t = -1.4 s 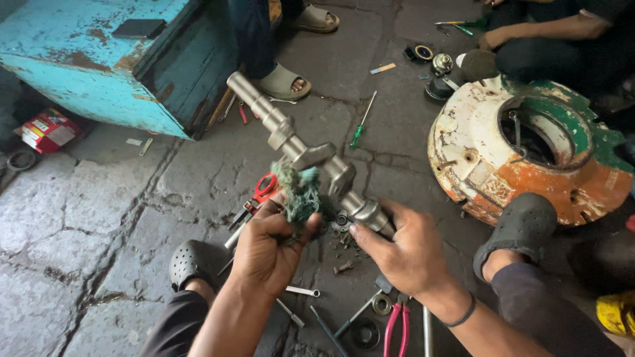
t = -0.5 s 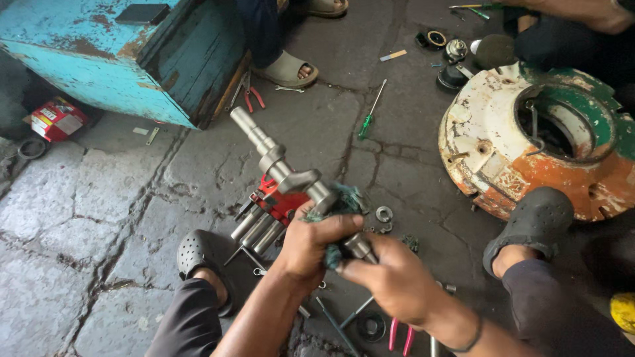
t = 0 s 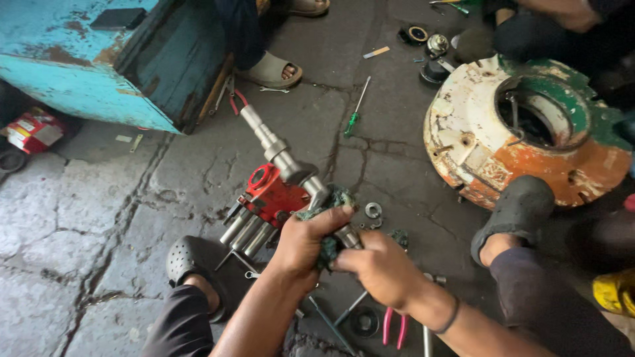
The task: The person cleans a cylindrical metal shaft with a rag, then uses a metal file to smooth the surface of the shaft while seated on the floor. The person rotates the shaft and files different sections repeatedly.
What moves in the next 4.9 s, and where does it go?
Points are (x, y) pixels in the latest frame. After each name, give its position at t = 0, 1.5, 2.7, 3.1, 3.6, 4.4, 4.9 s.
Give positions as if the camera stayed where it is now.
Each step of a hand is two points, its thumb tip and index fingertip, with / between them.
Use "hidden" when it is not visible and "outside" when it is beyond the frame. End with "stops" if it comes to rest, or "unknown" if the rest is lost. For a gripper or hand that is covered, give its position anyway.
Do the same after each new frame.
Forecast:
steel crankshaft: (303, 178) (280, 205) (306, 188) (327, 189) (322, 187) (298, 233) (300, 233)
blue-green rag: (329, 213) (301, 184) (324, 193) (273, 202) (297, 185) (288, 228) (289, 214)
left hand: (347, 210)/(347, 211) (303, 197)/(311, 188) (337, 202)/(338, 202) (238, 173)/(285, 185) (281, 188)/(308, 180) (288, 237)/(318, 218) (299, 199)/(300, 199)
right hand: (337, 259)/(343, 270) (336, 274)/(343, 280) (340, 251)/(344, 251) (358, 237)/(375, 227) (356, 239)/(375, 231) (337, 302)/(344, 318) (341, 270)/(349, 249)

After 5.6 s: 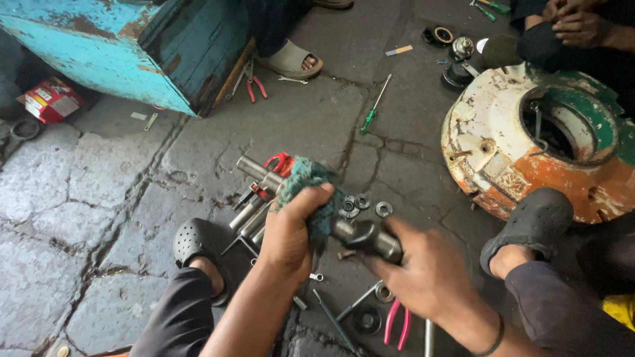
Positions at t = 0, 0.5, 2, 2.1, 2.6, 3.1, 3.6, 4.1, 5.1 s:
steel crankshaft: (325, 213) (340, 205) (357, 225) (357, 224) (325, 212) (342, 193) (312, 196) (306, 200) (307, 202)
blue-green rag: (312, 193) (297, 175) (289, 171) (287, 175) (237, 175) (343, 265) (317, 251) (319, 248) (312, 240)
left hand: (324, 189)/(326, 185) (290, 167)/(288, 160) (295, 168)/(286, 168) (289, 166)/(282, 169) (196, 130)/(222, 149) (351, 201)/(367, 220) (327, 198)/(343, 189) (322, 183)/(325, 199) (302, 171)/(322, 189)
right hand: (368, 258)/(377, 232) (370, 254)/(383, 234) (399, 285)/(393, 274) (396, 286)/(386, 271) (393, 243)/(383, 277) (401, 230)/(387, 232) (399, 222)/(394, 252) (398, 231)/(392, 216) (400, 237)/(416, 218)

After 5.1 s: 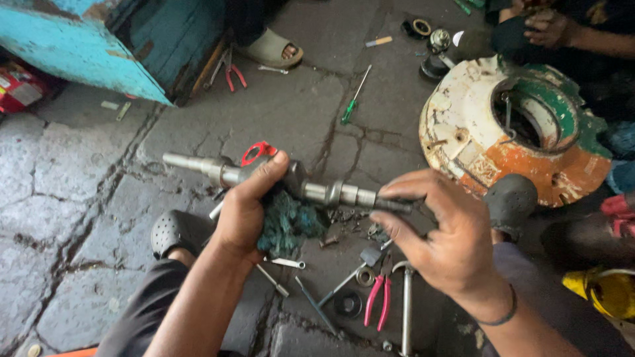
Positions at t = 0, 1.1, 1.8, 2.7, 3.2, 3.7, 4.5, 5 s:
steel crankshaft: (283, 183) (251, 172) (266, 179) (259, 179) (260, 177) (290, 184) (282, 182) (277, 177)
blue-green rag: (290, 222) (273, 219) (270, 219) (270, 217) (270, 217) (285, 226) (289, 224) (292, 212)
left hand: (278, 153)/(299, 171) (261, 152)/(274, 162) (252, 151)/(270, 160) (252, 153)/(271, 161) (254, 153)/(272, 164) (278, 161)/(296, 178) (273, 164)/(295, 179) (269, 149)/(282, 159)
right hand: (375, 215)/(390, 196) (393, 190)/(389, 220) (370, 230)/(386, 205) (398, 175)/(403, 242) (374, 209)/(384, 201) (352, 235)/(379, 188) (350, 224)/(362, 181) (380, 192)/(384, 189)

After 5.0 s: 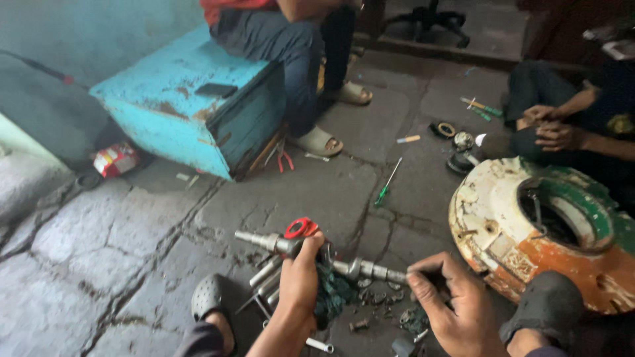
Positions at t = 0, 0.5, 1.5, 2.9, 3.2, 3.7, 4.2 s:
steel crankshaft: (322, 260) (333, 265) (261, 300) (306, 264) (303, 268) (316, 267) (322, 269)
blue-green rag: (333, 293) (337, 310) (309, 344) (339, 292) (338, 298) (333, 300) (330, 301)
left hand: (318, 235)/(327, 244) (338, 252)/(333, 266) (271, 273)/(286, 291) (309, 243)/(310, 241) (311, 246)/(317, 249) (309, 245)/(316, 245) (309, 249)/(322, 254)
right hand: (413, 279)/(417, 276) (432, 320)/(435, 317) (368, 133)/(324, 163) (416, 250)/(422, 254) (423, 248)/(421, 254) (406, 268)/(397, 256) (409, 276)/(408, 257)

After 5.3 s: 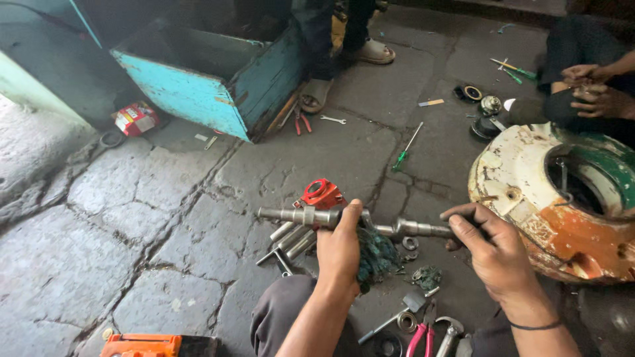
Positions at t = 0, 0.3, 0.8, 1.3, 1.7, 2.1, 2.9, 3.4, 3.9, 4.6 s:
steel crankshaft: (357, 222) (356, 222) (351, 222) (356, 224) (356, 223) (358, 221) (301, 237) (302, 231) (296, 220) (296, 217)
blue-green rag: (375, 258) (375, 258) (361, 254) (362, 256) (367, 254) (371, 254) (333, 262) (332, 250) (330, 241) (332, 240)
left hand: (354, 204)/(355, 211) (359, 204)/(357, 212) (342, 201)/(353, 209) (345, 203)/(357, 211) (350, 199)/(359, 207) (351, 200)/(360, 208) (302, 234)/(299, 209) (298, 222)/(305, 223) (293, 197)/(316, 211) (299, 194)/(326, 198)
right hand: (456, 221)/(447, 220) (452, 223)/(438, 228) (448, 239)/(436, 215) (448, 238)/(440, 220) (452, 219)/(444, 225) (461, 227)/(449, 220) (432, 173)/(421, 176) (386, 71)/(380, 80) (366, 84)/(359, 98) (383, 82)/(383, 87)

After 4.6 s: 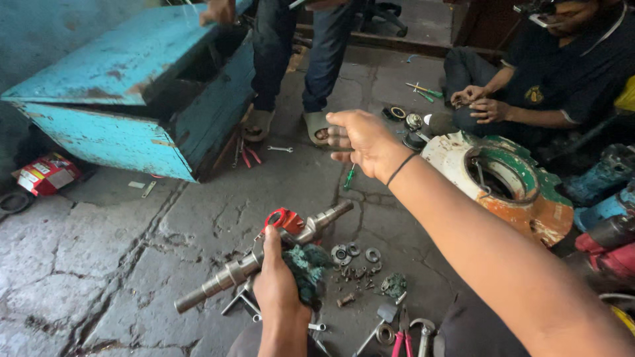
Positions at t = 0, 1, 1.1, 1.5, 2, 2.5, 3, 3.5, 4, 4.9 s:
steel crankshaft: (268, 254) (271, 250) (280, 244) (340, 251) (408, 285) (433, 325) (405, 313) (418, 314) (431, 317) (428, 314)
blue-green rag: (308, 270) (311, 270) (318, 265) (383, 283) (444, 331) outside outside hidden hidden hidden
flat metal file: hidden (352, 77) (375, 117) (557, 235) outside (533, 313) (508, 305) (562, 333) (534, 314) outside
left hand: (268, 230)/(295, 230) (267, 227)/(296, 234) (278, 220)/(304, 226) (360, 226)/(359, 230) (430, 268)/(429, 269) (442, 308)/(453, 316) outside (492, 325)/(468, 296) (504, 321)/(484, 303) (493, 318)/(474, 302)
right hand: (329, 116)/(330, 120) (356, 92)/(343, 114) (394, 126)/(379, 150) (576, 277)/(571, 278) outside (519, 295)/(506, 296) (489, 303)/(486, 303) (559, 336)/(541, 295) outside/(554, 315) outside

